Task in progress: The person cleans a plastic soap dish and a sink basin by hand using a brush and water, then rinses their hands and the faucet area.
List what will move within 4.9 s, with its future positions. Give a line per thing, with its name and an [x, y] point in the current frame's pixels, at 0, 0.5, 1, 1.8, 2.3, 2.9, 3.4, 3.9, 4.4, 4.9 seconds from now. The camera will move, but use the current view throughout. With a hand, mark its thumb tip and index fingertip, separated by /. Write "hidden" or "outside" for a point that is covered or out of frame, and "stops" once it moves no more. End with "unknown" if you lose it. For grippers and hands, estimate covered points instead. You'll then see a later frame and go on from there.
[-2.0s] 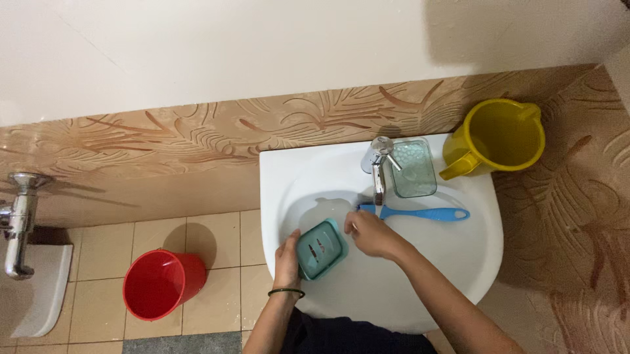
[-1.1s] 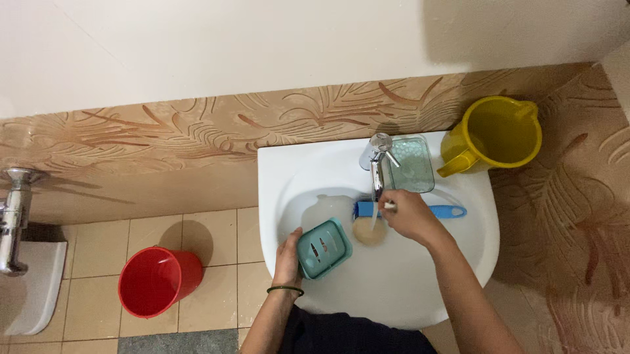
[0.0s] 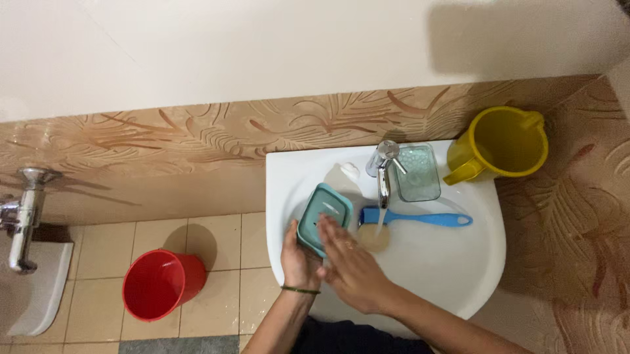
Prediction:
teal slotted soap dish: [324, 218] [326, 209] [332, 231] [339, 227] [337, 218] [333, 239] [343, 243] [356, 234] [364, 240] [377, 244]
blue scrub brush: [415, 217] [415, 217] [415, 217] [415, 217] [415, 217] [419, 216] [405, 285] [410, 269] [405, 284] [430, 269]
left hand: [294, 223]/[316, 214] [299, 217]/[319, 209] [310, 216]/[339, 192] [320, 206]/[343, 173] [310, 200]/[335, 162] [318, 213]/[352, 211] [333, 214]/[355, 220] [344, 218]/[366, 219] [349, 220]/[374, 227] [364, 223]/[387, 231]
right hand: [320, 263]/[323, 219] [329, 226]/[347, 185] [319, 310]/[323, 238] [332, 272]/[346, 218] [323, 279]/[339, 230] [408, 227]/[396, 209] [388, 271]/[361, 242] [381, 257]/[378, 232] [377, 274]/[386, 272] [396, 252]/[404, 253]

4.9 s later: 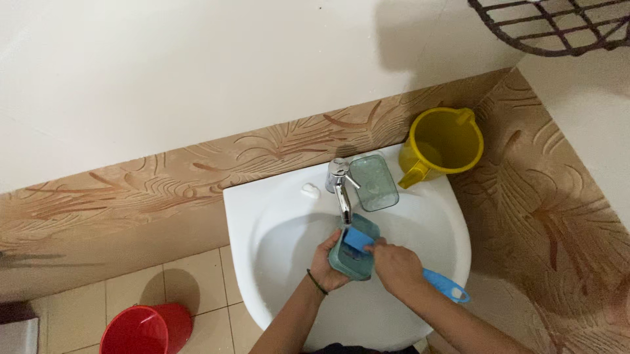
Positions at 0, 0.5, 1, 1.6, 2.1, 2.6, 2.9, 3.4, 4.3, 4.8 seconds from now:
teal slotted soap dish: [353, 250] [350, 242] [356, 262] [352, 253] [334, 237] [341, 252] [338, 252] [337, 253] [346, 250] [351, 246]
blue scrub brush: [406, 265] [386, 270] [398, 252] [381, 266] [392, 273] [394, 268] [399, 256] [384, 247] [400, 279] [401, 276]
left hand: [338, 231]/[362, 235] [336, 233]/[356, 247] [344, 242]/[359, 254] [328, 238]/[362, 252] [313, 232]/[341, 231] [333, 252]/[333, 240] [325, 262]/[322, 244] [332, 253]/[332, 240] [330, 236]/[329, 233] [327, 233]/[342, 233]
right hand: [373, 254]/[381, 253] [352, 261]/[370, 268] [369, 245]/[378, 247] [354, 254]/[370, 260] [358, 272]/[375, 269] [367, 254]/[370, 257] [365, 235]/[376, 248] [366, 231]/[372, 258] [365, 271]/[366, 271] [365, 274]/[372, 276]

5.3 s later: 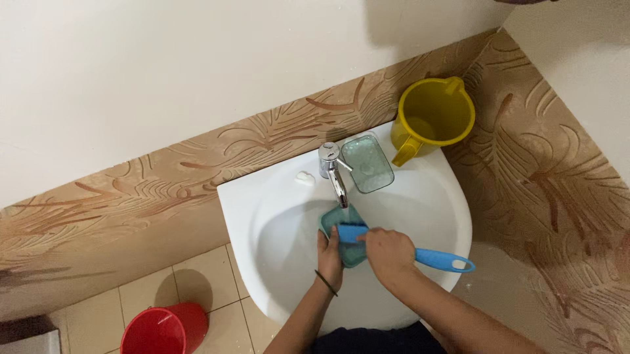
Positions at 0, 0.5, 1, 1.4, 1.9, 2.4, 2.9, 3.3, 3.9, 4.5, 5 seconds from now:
teal slotted soap dish: [345, 236] [306, 239] [290, 255] [295, 255] [304, 260] [350, 230] [353, 234] [354, 230] [357, 225] [345, 231] [359, 229]
blue scrub brush: [406, 251] [421, 217] [399, 237] stops
round beige soap bar: [350, 230] [350, 230] [343, 245] [376, 208] [365, 156] [368, 164] stops
left hand: [332, 226]/[335, 222] [302, 238]/[295, 230] [285, 256]/[279, 243] [289, 257]/[281, 241] [298, 262]/[293, 250] [341, 231]/[343, 226] [339, 224]/[351, 215] [340, 210]/[349, 210] [340, 213]/[337, 214] [343, 225]/[335, 214] [359, 204]/[350, 206]
right hand: [370, 242]/[370, 243] [403, 217]/[404, 215] [353, 259]/[339, 241] [375, 222]/[372, 194] [357, 167]/[359, 142] [336, 262]/[342, 230] [350, 202]/[348, 211] [348, 213]/[349, 216] [333, 274]/[342, 233] [334, 206]/[331, 209] [362, 215]/[358, 223]

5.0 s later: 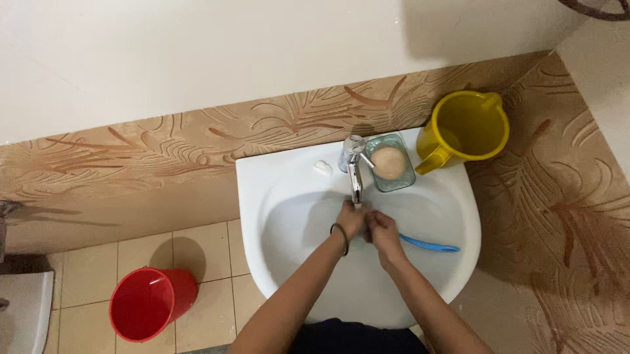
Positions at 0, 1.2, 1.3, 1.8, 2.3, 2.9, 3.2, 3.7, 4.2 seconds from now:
teal slotted soap dish: [362, 228] [351, 221] [347, 225] [351, 227] [343, 230] [351, 229] [355, 237] [323, 252] [369, 233]
left hand: [366, 204]/[356, 204] [359, 206]/[342, 211] [356, 210]/[335, 212] [334, 214]/[331, 219] [324, 215]/[336, 216] [348, 211]/[350, 210] [357, 215]/[359, 217] [312, 253]/[320, 237] [368, 216]/[356, 217]
right hand: [369, 214]/[363, 221] [359, 211]/[351, 211] [351, 214]/[343, 213] [335, 247]/[345, 218] [347, 240]/[348, 237] [357, 222]/[352, 226] [361, 230]/[356, 229] [330, 199]/[334, 208] [378, 225]/[388, 214]

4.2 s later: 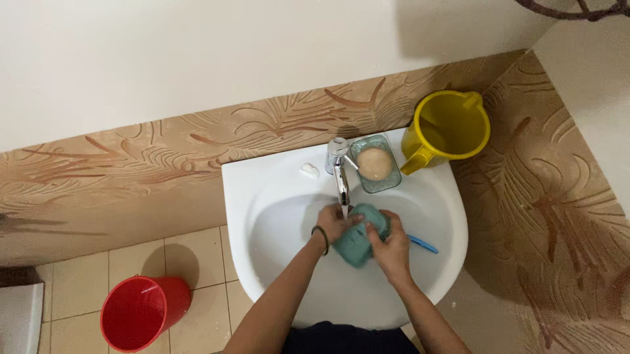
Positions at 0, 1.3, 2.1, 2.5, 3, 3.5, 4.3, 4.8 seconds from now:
teal slotted soap dish: [360, 235] [336, 235] [354, 233] [333, 216] [341, 234] [348, 242] [342, 243] [370, 246]
left hand: [360, 217]/[349, 219] [319, 228]/[317, 222] [334, 234]/[339, 234] [354, 234]/[349, 223] [327, 231]/[324, 224] [331, 226]/[331, 236] [327, 224]/[325, 235] [366, 226]/[354, 227]
right hand: [369, 227]/[379, 215] [359, 229]/[363, 233] [375, 229]/[380, 243] [364, 222]/[351, 227] [360, 222]/[358, 230] [355, 215]/[358, 217] [353, 217]/[357, 220] [376, 223]/[384, 226]

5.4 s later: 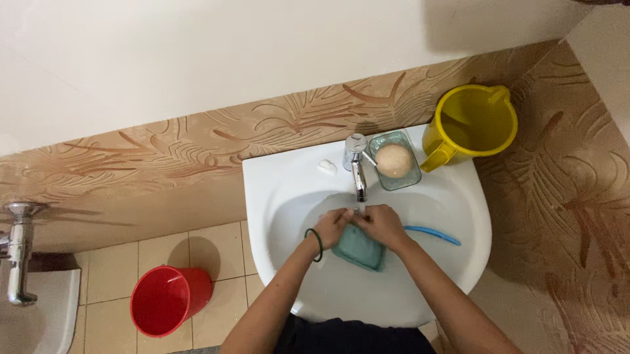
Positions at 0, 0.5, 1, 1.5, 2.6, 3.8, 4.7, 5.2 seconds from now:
teal slotted soap dish: [359, 246] [372, 231] [364, 237] [374, 226] [374, 232] [364, 217] [308, 212] [290, 198]
left hand: [350, 212]/[349, 217] [349, 196]/[358, 200] [362, 211]/[362, 211] [362, 208]/[358, 212] [375, 215]/[370, 206] [351, 218]/[351, 205] [297, 237]/[297, 216] [271, 225]/[271, 209]
right hand: [353, 218]/[367, 225] [379, 207]/[383, 215] [384, 215]/[377, 207] [399, 214]/[400, 223] [384, 207]/[384, 211] [364, 241]/[369, 216] [407, 172]/[386, 152] [406, 170]/[387, 157]

